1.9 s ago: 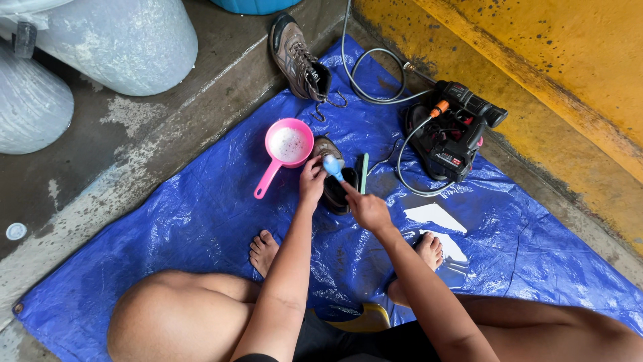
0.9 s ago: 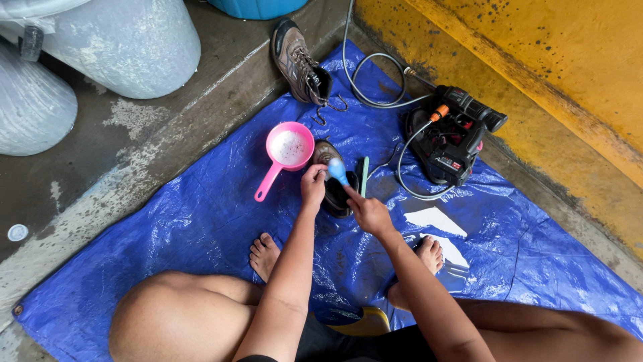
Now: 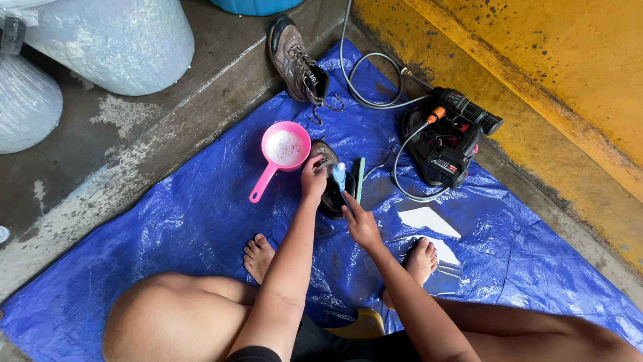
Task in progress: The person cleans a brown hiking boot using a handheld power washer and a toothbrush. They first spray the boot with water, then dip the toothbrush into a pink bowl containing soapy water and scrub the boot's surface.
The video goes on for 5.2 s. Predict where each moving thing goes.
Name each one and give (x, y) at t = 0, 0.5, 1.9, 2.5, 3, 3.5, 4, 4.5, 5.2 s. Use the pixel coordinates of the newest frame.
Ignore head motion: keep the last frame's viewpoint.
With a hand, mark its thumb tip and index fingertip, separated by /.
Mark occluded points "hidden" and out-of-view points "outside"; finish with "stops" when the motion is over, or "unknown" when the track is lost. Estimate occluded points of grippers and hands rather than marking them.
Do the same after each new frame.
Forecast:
blue toothbrush: (343, 189) (337, 182) (338, 181) (342, 188) (330, 178) (336, 177) (341, 176) (335, 192) (306, 161)
left hand: (324, 165)/(321, 151) (323, 166)/(314, 155) (321, 166)/(313, 158) (320, 169)/(305, 160) (319, 165)/(309, 163) (320, 167)/(313, 164) (326, 164)/(312, 158) (322, 166)/(309, 165) (299, 180)/(299, 175)
right hand: (344, 208)/(343, 192) (337, 200)/(334, 186) (339, 196)/(337, 182) (343, 207)/(342, 193) (332, 196)/(329, 181) (341, 191)/(337, 178) (345, 190)/(341, 178) (339, 210)/(335, 198) (324, 171)/(322, 163)

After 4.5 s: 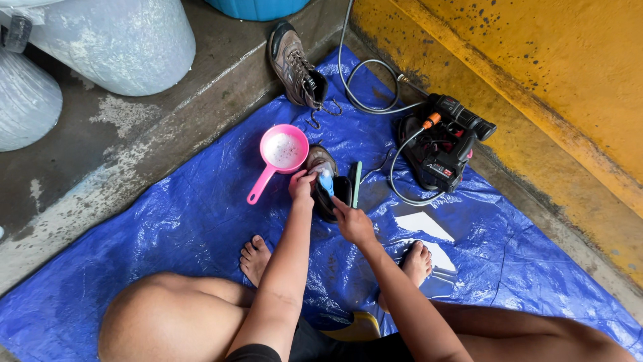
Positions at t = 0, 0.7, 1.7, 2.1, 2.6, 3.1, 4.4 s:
blue toothbrush: (331, 192) (303, 162) (335, 188) (339, 190) (342, 198) (337, 207) (335, 209)
left hand: (319, 168)/(306, 166) (296, 180)/(295, 175) (317, 179)/(316, 175) (318, 178)/(315, 173) (316, 176)/(315, 171) (319, 183)/(318, 184) (315, 181)/(321, 182)
right hand: (334, 210)/(331, 199) (321, 171)/(318, 164) (344, 202)/(345, 196) (344, 203)/(346, 195) (357, 207)/(356, 210) (347, 215)/(345, 216) (350, 226)/(346, 217)

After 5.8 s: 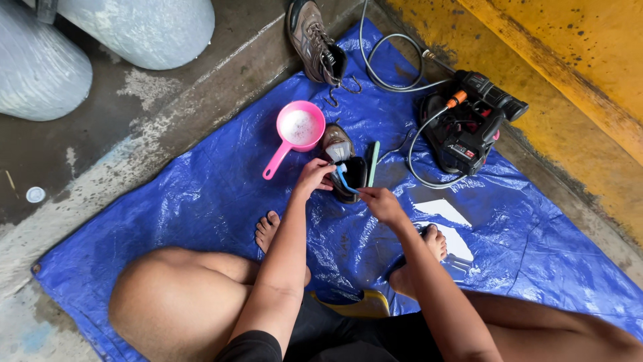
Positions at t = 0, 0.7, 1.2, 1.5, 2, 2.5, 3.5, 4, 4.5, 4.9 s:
blue toothbrush: (348, 186) (382, 165) (377, 164) (381, 157) (385, 165) (390, 165) (385, 161) (367, 160) (364, 157) (351, 166)
left hand: (338, 166)/(330, 163) (363, 172)/(355, 165) (370, 171)/(360, 165) (370, 170)/(359, 164) (369, 168)/(359, 164) (370, 169)/(360, 165) (363, 171)/(351, 168) (346, 167)/(345, 162) (339, 154)/(340, 151) (335, 156)/(335, 155)
right hand: (359, 195)/(357, 192) (396, 172)/(396, 176) (385, 168)/(386, 169) (391, 156)/(392, 157) (397, 163)/(397, 164) (405, 162)/(406, 164) (398, 159)/(399, 162) (378, 153)/(381, 156) (373, 152)/(377, 155) (364, 161)/(366, 165)

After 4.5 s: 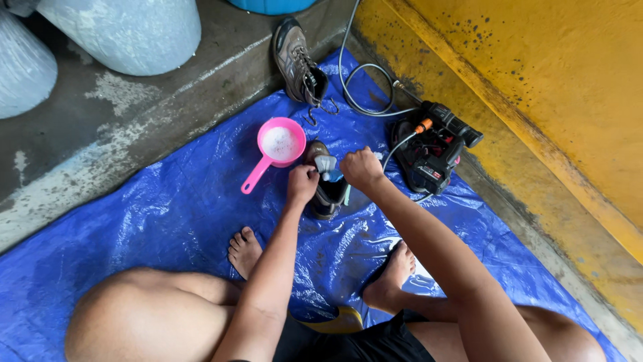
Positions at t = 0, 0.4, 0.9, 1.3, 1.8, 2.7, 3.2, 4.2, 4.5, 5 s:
blue toothbrush: (340, 173) (327, 182) (329, 191) (334, 189) (332, 186) (337, 201) (319, 204) (333, 208) (319, 196) (324, 198)
left hand: (315, 170)/(316, 167) (311, 171)/(310, 170) (314, 173)/(312, 184) (316, 173)/(315, 180) (314, 171)/(313, 182) (313, 176)/(312, 181) (305, 174)/(305, 179) (300, 174)/(303, 177) (307, 173)/(307, 182) (314, 182)/(311, 184)
right hand: (348, 168)/(351, 171) (339, 177)/(341, 181) (340, 183)/(343, 185) (342, 179)/(347, 182) (339, 173)/(340, 178) (353, 202)/(352, 205) (327, 211)/(325, 214) (349, 217)/(343, 214) (326, 208)/(322, 203) (331, 206)/(326, 201)

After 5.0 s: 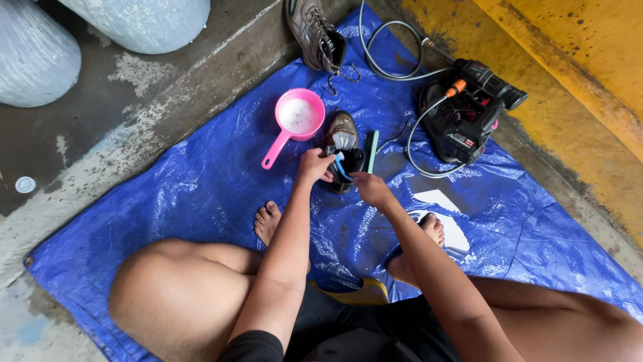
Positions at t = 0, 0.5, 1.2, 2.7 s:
blue toothbrush: (346, 174) (346, 157) (345, 168) (354, 170)
right hand: (353, 182)/(347, 177) (356, 156)/(358, 159) (349, 181)/(347, 178) (357, 152)/(368, 151)

